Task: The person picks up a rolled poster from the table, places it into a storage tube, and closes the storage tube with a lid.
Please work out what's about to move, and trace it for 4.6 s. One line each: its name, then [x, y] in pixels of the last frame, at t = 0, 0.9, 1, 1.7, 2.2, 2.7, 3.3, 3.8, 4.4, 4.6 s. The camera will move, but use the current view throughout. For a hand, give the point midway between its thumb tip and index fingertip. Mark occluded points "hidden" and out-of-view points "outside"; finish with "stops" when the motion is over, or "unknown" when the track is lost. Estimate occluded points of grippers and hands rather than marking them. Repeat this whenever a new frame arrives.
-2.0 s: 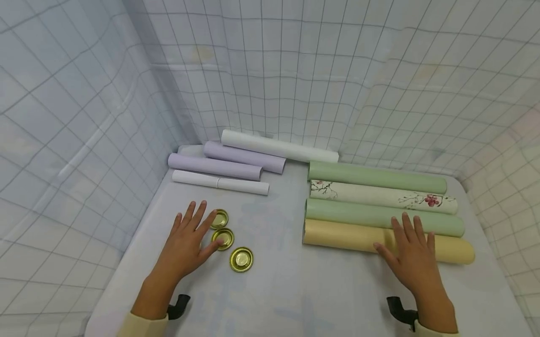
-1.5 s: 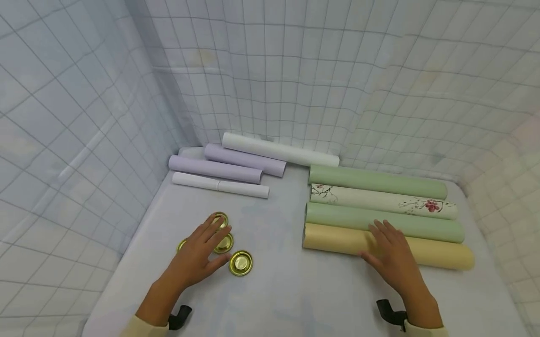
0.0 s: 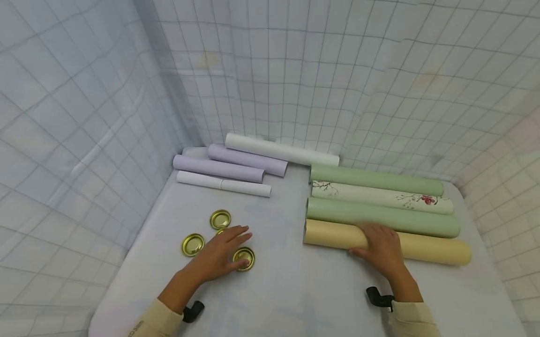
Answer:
thin white rolled poster: [223, 183] [223, 183] [223, 183] [224, 185] [223, 190] [227, 195] [231, 202] [238, 207] [248, 213] [250, 214]
left hand: [241, 248] [219, 187] [219, 187] [220, 186] [219, 192] [221, 197] [225, 205] [233, 211] [243, 217] [244, 219]

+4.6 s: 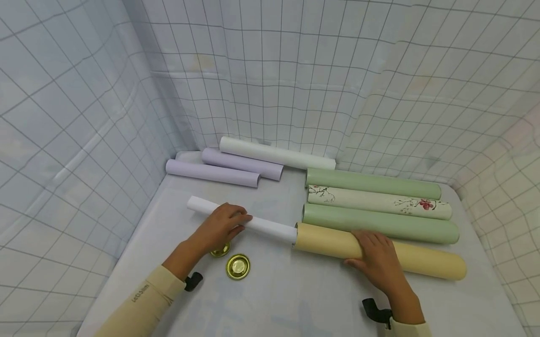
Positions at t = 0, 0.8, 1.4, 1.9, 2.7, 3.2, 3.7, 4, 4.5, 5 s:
thin white rolled poster: [245, 220] [251, 224] [258, 228] [264, 232] [273, 235] [272, 238] [272, 234] stops
yellow storage tube: [381, 253] [377, 253] [374, 253] stops
left hand: [239, 225] [249, 229] [258, 234] [265, 237] [272, 240] [269, 242] [257, 237] [247, 233] [235, 230] [238, 230]
right hand: [340, 248] [337, 248] [334, 249] stops

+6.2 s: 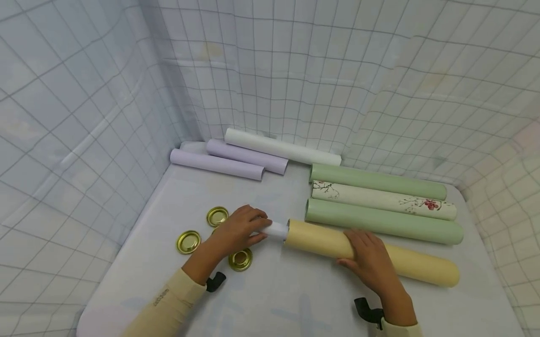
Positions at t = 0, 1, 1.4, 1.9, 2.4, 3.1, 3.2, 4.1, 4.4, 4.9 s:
left hand: [260, 230] [250, 229] [252, 231] [262, 233] [272, 236] [277, 236] [277, 236] [276, 238] [269, 238] [268, 236]

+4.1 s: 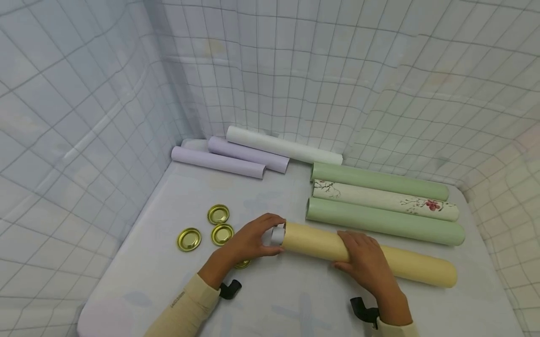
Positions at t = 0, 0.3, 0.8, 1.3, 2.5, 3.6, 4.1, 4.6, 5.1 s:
gold metal lid: [241, 263] [241, 263] [241, 263] [241, 263] [241, 257] [242, 258] [247, 242] [269, 230] [279, 230]
left hand: [276, 237] [269, 236] [269, 235] [277, 237] [235, 256] [240, 260] [244, 245] [262, 233] [271, 231]

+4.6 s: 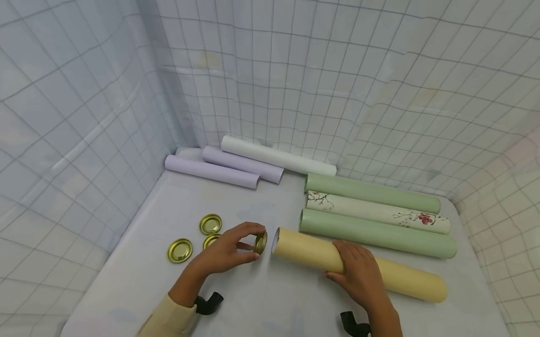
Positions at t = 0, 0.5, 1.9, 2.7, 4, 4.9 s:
yellow storage tube: [361, 266] [359, 269] [357, 271] [375, 267] [383, 268] [383, 268]
gold metal lid: [261, 242] [271, 243] [272, 251] [293, 250] stops
left hand: [254, 245] [264, 243] [266, 252] [254, 245] [219, 239] [214, 240]
right hand: [320, 259] [319, 261] [318, 265] [337, 261] [354, 226] [349, 227]

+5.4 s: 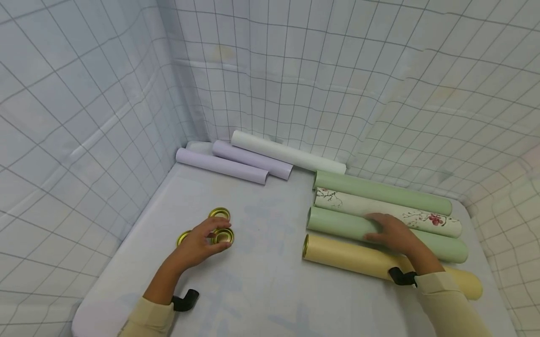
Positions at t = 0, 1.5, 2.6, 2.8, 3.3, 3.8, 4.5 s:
light green storage tube: [386, 234] [387, 235] [411, 253] [410, 261] [393, 261] [388, 257] [383, 254]
lavender rolled poster: [221, 166] [221, 166] [221, 167] [221, 167] [220, 170] [220, 181] [223, 191]
left hand: [222, 236] [228, 201] [229, 172] [228, 170] [227, 172] [230, 183] [231, 193]
right hand: [355, 226] [351, 225] [375, 241] [372, 247] [361, 250] [354, 248] [349, 246]

